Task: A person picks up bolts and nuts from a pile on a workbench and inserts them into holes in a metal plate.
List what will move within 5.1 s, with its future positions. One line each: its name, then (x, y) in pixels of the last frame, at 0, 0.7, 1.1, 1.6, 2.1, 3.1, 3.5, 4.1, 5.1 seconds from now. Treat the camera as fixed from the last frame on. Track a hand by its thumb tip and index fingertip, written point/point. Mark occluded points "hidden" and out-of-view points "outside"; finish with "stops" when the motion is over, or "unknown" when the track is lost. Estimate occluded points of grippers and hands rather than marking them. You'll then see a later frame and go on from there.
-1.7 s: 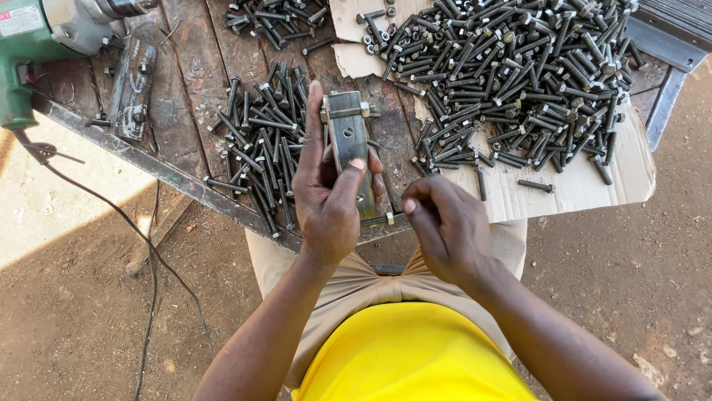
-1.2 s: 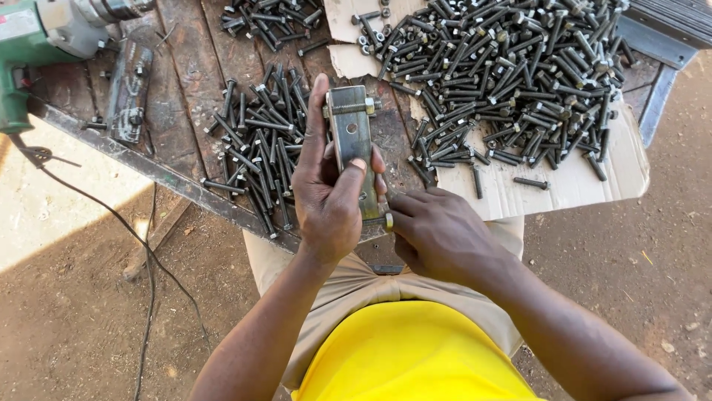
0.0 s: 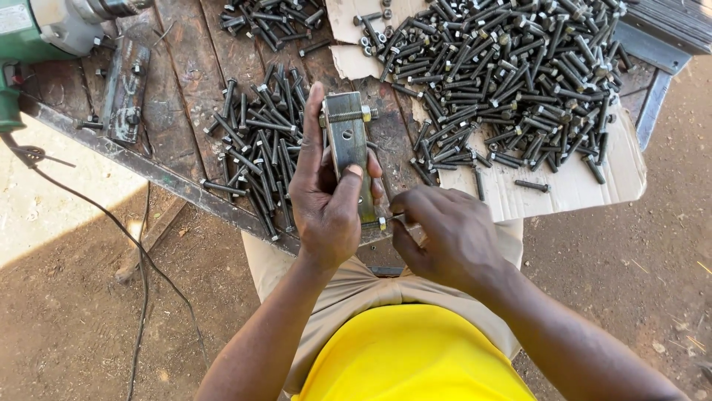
metal angle bracket with holes: (350, 156) (312, 175) (328, 174) (354, 176) (356, 175) (344, 167) (343, 160) (335, 161) (331, 167)
dark hex bolt: hidden hidden (371, 91) (370, 119) (357, 142) (339, 134) (337, 131) (333, 135) (351, 124)
dark hex bolt: hidden hidden hidden (396, 104) (445, 152) (370, 184) (362, 191) (335, 200) (369, 185)
left hand: (359, 164)/(311, 91) (312, 167)/(244, 112) (319, 172)/(303, 142) (356, 165)/(343, 138) (356, 167)/(339, 135) (342, 157)/(327, 136) (340, 153)/(325, 136) (326, 151)/(323, 140) (297, 135)/(310, 130)
right hand: (396, 221)/(396, 215) (348, 138)/(347, 100) (366, 109)/(370, 105) (370, 122)/(379, 120) (383, 141)/(392, 127) (361, 195)/(360, 186) (352, 195)/(353, 187) (413, 20)/(412, 19) outside

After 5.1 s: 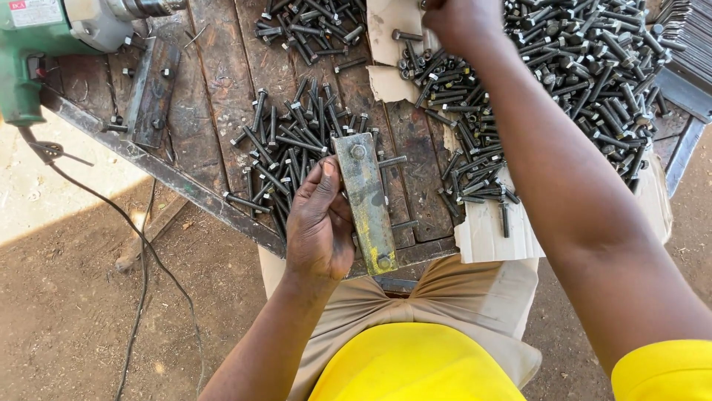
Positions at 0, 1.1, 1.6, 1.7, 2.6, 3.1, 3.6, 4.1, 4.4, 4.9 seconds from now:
metal angle bracket with holes: (365, 203) (381, 229) (396, 243) (396, 243) (392, 237) (365, 200) (356, 206) (356, 208) (357, 210) (363, 208)
dark hex bolt: (389, 162) (413, 189) (431, 209) (432, 208) (424, 202) hidden hidden hidden hidden (383, 170)
dark hex bolt: (403, 225) (416, 264) (427, 270) (427, 271) (422, 267) (407, 216) (400, 226) (399, 229) (398, 237) (402, 236)
small hex nut: hidden (431, 185) (447, 207) (445, 204) (437, 201) hidden hidden hidden hidden (396, 167)
small hex nut: hidden (459, 195) hidden hidden hidden (436, 214) (421, 216) (419, 225) (422, 236) (421, 233)
left hand: (333, 168)/(346, 163) (358, 186)/(364, 178) (377, 198)/(383, 192) (376, 197)/(382, 191) (367, 195)/(378, 184) (315, 175)/(344, 167) (328, 173)/(334, 153) (331, 174)/(334, 153) (333, 176)/(349, 166) (346, 169)/(351, 151)
right hand: (428, 21)/(426, 16) (430, 195)/(428, 173) (458, 181)/(434, 234) (465, 179)/(433, 194) (440, 207)/(425, 195) (434, 230)/(416, 195) (426, 211)/(410, 197) (416, 236)/(408, 211) (422, 239)/(409, 224) (443, 217)/(427, 214)

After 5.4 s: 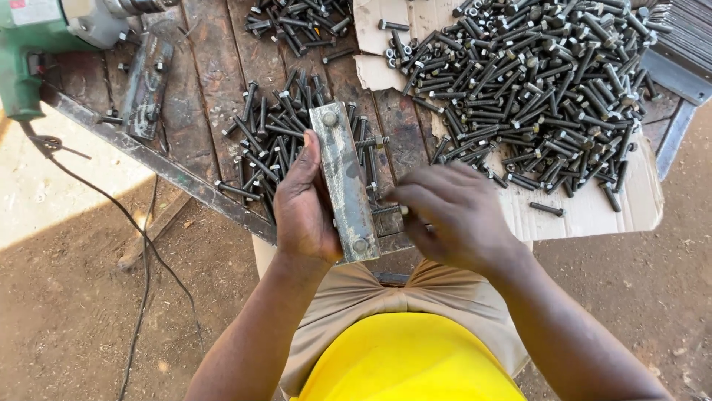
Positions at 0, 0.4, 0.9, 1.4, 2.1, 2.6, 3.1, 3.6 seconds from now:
metal angle bracket with holes: (345, 182) (349, 180) (346, 179) (336, 177) (325, 182) (294, 165) (151, 42) (155, 36)
dark hex bolt: (366, 143) (370, 142) (368, 141) (356, 139) (346, 144) hidden hidden hidden
dark hex bolt: (385, 211) (387, 210) (384, 208) (374, 206) (363, 212) hidden hidden hidden
small hex nut: (379, 141) (382, 140) (381, 138) (370, 138) (360, 142) hidden hidden hidden
small hex nut: (404, 208) (404, 206) (401, 205) (386, 201) (378, 207) hidden hidden hidden
left hand: (317, 141)/(338, 129) (326, 140)/(340, 121) (331, 131)/(346, 112) (304, 139)/(321, 126) (294, 138)/(315, 134) (307, 146)/(286, 118) (142, 60)/(120, 30) (184, 66)/(170, 44)
right hand: (401, 208)/(387, 201) (400, 208)/(394, 203) (401, 182)/(407, 235) (398, 199)/(383, 188) (386, 192)/(391, 229) (382, 180)/(380, 216) (379, 210)/(389, 220) (385, 214)/(395, 219)

